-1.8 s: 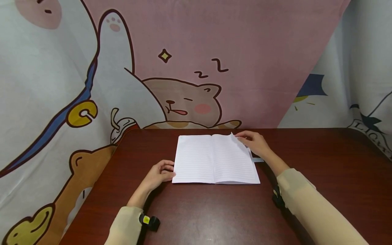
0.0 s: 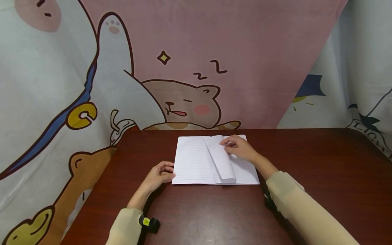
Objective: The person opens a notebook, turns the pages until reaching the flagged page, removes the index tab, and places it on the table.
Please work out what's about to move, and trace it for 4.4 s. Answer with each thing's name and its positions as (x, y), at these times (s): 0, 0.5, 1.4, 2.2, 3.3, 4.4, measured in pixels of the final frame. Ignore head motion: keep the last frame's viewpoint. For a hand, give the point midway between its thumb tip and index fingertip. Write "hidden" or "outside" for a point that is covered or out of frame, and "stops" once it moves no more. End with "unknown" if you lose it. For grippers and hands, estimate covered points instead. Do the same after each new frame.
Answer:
right hand: (227, 147) (223, 148) (214, 153) (214, 153) (225, 145) (236, 137)

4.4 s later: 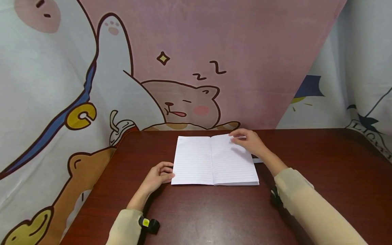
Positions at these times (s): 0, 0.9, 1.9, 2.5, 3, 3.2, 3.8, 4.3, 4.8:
right hand: (235, 138) (245, 136) (247, 135) (251, 132) (250, 137) (249, 137) (245, 137) (244, 138) (241, 139)

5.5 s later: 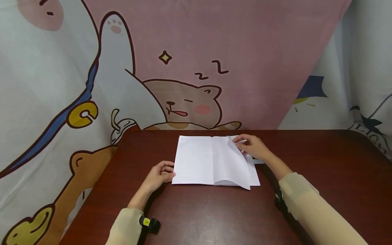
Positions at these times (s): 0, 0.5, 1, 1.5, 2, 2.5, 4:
right hand: (240, 144) (237, 147) (236, 145) (231, 144) (231, 144) (229, 147) (223, 151)

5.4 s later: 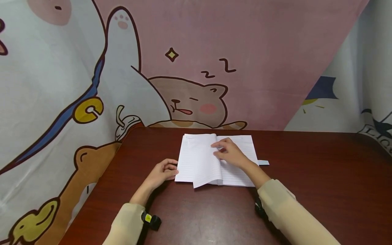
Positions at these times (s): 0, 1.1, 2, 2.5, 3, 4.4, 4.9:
right hand: (217, 150) (216, 154) (226, 147) (234, 143) (240, 138) (255, 139) (255, 142)

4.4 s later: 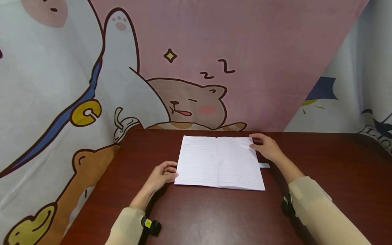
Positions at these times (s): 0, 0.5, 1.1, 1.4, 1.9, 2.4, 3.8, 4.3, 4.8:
right hand: (255, 140) (255, 143) (255, 144) (254, 144) (255, 143) (257, 140) (252, 140) (246, 141) (242, 141)

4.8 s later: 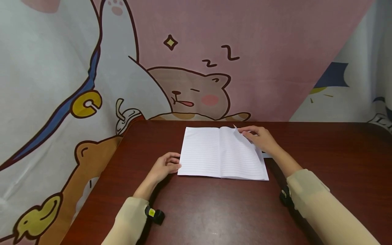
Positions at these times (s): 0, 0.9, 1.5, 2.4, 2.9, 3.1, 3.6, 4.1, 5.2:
right hand: (246, 132) (241, 135) (238, 138) (234, 141) (232, 141) (231, 141) (227, 141) (223, 142) (223, 142)

